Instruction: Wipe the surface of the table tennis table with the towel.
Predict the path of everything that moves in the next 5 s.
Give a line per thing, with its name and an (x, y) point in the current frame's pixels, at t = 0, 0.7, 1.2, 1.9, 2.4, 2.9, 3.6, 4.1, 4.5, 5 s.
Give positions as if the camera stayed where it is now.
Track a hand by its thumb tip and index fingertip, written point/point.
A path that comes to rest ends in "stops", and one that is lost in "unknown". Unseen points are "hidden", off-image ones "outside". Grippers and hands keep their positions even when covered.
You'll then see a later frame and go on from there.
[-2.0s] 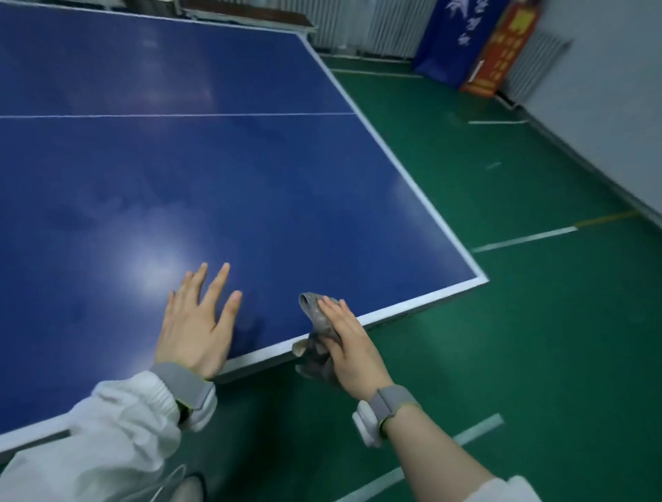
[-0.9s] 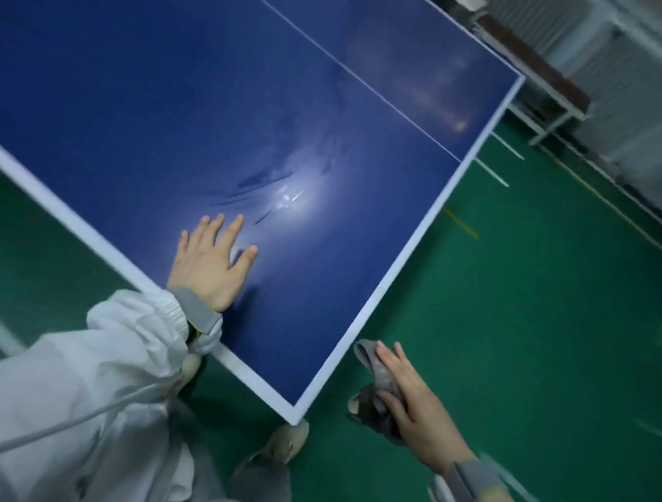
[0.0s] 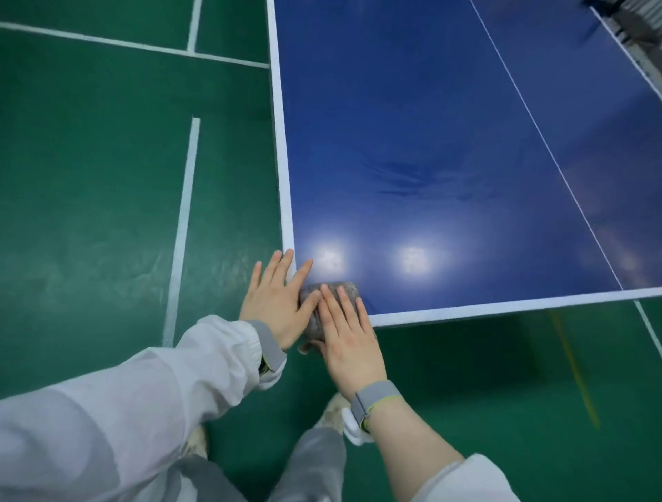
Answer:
gray towel: (327, 313) (511, 298) (466, 303) (592, 289) outside outside outside outside outside outside
left hand: (318, 288)/(309, 254) (426, 284)/(399, 257) (441, 289)/(403, 256) (592, 276)/(569, 251) outside/(640, 255) outside/(634, 253) outside outside outside outside
right hand: (314, 344)/(323, 297) (505, 315)/(501, 283) (448, 326)/(456, 286) (586, 312)/(589, 278) outside (652, 303)/outside outside outside outside outside

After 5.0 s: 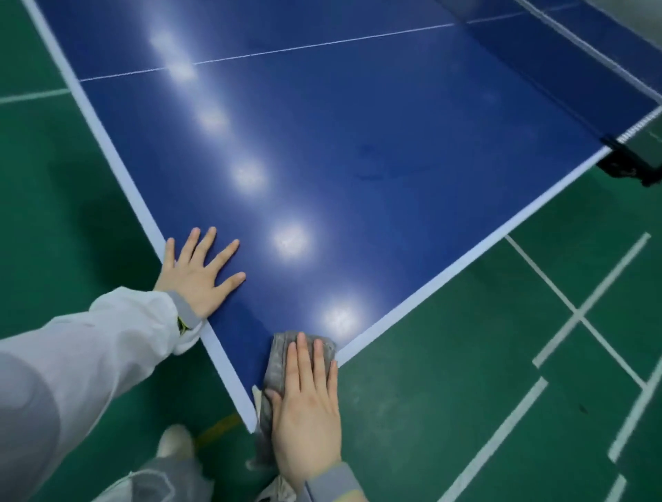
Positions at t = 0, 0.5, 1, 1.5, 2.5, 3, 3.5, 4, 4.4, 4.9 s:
gray towel: (292, 391) (255, 328) (159, 187) (221, 241) (166, 160) (110, 93) (225, 184) (307, 330) (268, 198) (151, 94)
left hand: (245, 271)/(235, 237) (158, 226)/(126, 224) (156, 211)/(127, 214) (148, 216)/(127, 215) (143, 149)/(121, 163) (151, 154)/(123, 160) (161, 161)/(140, 168) (192, 188)/(178, 190) (187, 165)/(159, 152) (188, 160)/(158, 159)
right hand: (271, 385)/(297, 349) (234, 332)/(237, 297) (137, 183)/(121, 163) (202, 242)/(180, 225) (141, 152)/(118, 138) (89, 83)/(72, 70) (208, 178)/(193, 168) (294, 351)/(272, 330) (249, 192)/(233, 179) (138, 84)/(125, 73)

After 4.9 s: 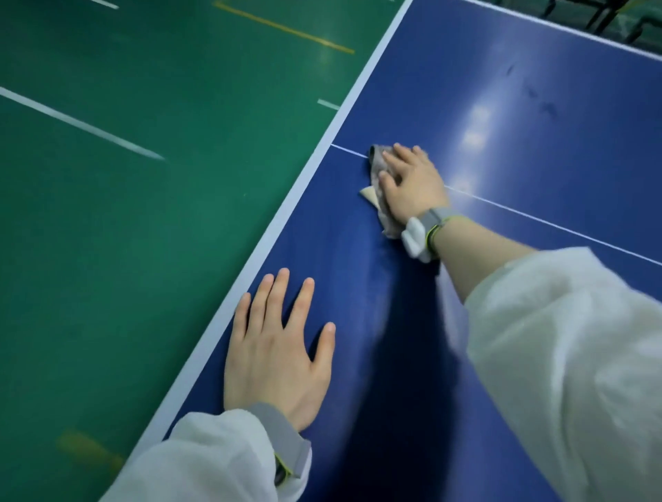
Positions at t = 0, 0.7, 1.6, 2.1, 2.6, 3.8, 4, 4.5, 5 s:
gray towel: (391, 190) outside (467, 484) (438, 201) (521, 414) outside (554, 335) (524, 239) outside
left hand: (326, 325)/(304, 283) (304, 374)/(302, 316) (404, 368)/(377, 315) (402, 360)/(371, 315) (412, 369)/(378, 317) (528, 429)/(501, 362) (534, 410)/(491, 350) (523, 406)/(481, 352) (501, 476)/(494, 411)
right hand: (385, 175)/(387, 155) outside/(384, 489) (458, 450)/(460, 391) (432, 185)/(430, 165) (513, 391)/(513, 351) (623, 479)/(618, 426) (556, 311)/(559, 280) (525, 226)/(522, 204) outside

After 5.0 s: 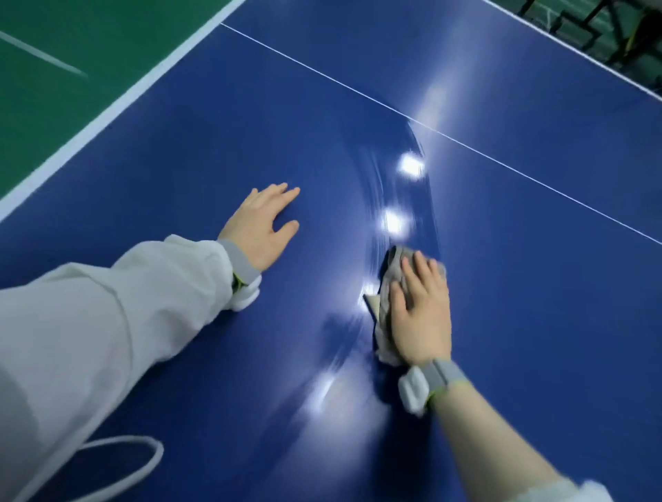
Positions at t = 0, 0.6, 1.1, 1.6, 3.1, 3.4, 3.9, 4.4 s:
gray towel: (405, 304) outside (437, 288) (414, 130) (499, 404) (481, 236) (458, 157) (528, 408)
left hand: (293, 220)/(296, 186) (291, 350)/(289, 295) (405, 242)/(389, 210) (396, 244)/(381, 216) (463, 305)/(454, 266) (472, 261)/(448, 229) (464, 266)/(443, 235) (471, 330)/(465, 291)
right hand: (398, 286)/(404, 263) (273, 495)/(295, 442) (440, 265)/(439, 246) (410, 120)/(409, 107) (503, 380)/(497, 349) (480, 221)/(470, 205) (458, 151)/(451, 138) (527, 395)/(519, 362)

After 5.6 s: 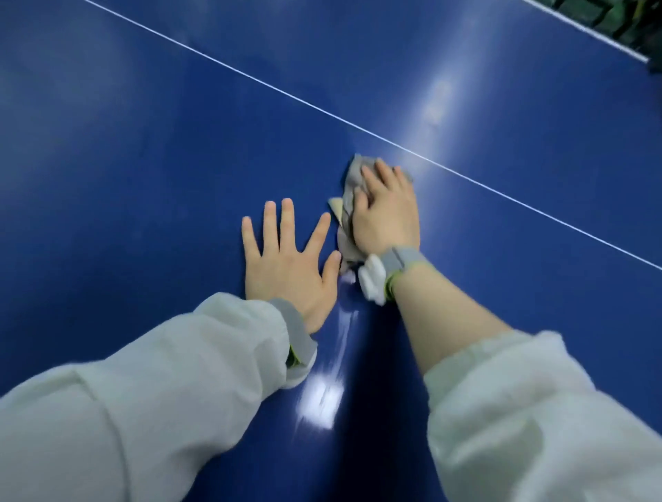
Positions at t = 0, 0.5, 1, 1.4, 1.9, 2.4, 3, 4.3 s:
gray towel: (369, 209) (380, 190) outside outside (467, 398) (411, 178) outside (524, 292)
left hand: (336, 248)/(326, 208) (331, 252)/(320, 211) (254, 445)/(260, 379) outside/(254, 496) (426, 343)/(402, 294) (423, 341)/(393, 298) (424, 421)/(411, 362) (522, 369)/(482, 325)
right hand: (363, 192)/(367, 170) (376, 180)/(376, 160) outside outside (471, 376)/(459, 335) (407, 165)/(403, 147) outside/(518, 453) (528, 277)/(521, 250)

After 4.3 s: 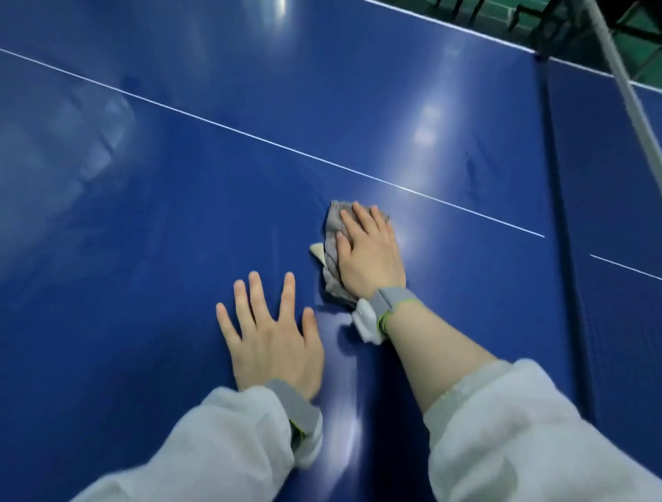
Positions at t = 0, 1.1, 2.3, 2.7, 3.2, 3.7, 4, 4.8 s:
gray towel: (350, 250) outside (453, 257) (412, 227) (519, 322) outside outside outside
left hand: (307, 312)/(287, 278) outside/(236, 455) (407, 355)/(391, 318) (403, 355)/(387, 315) (413, 364)/(392, 315) outside outside outside
right hand: (343, 234)/(346, 212) outside (456, 241)/(461, 223) (413, 209)/(413, 192) (528, 310)/(534, 297) outside outside outside

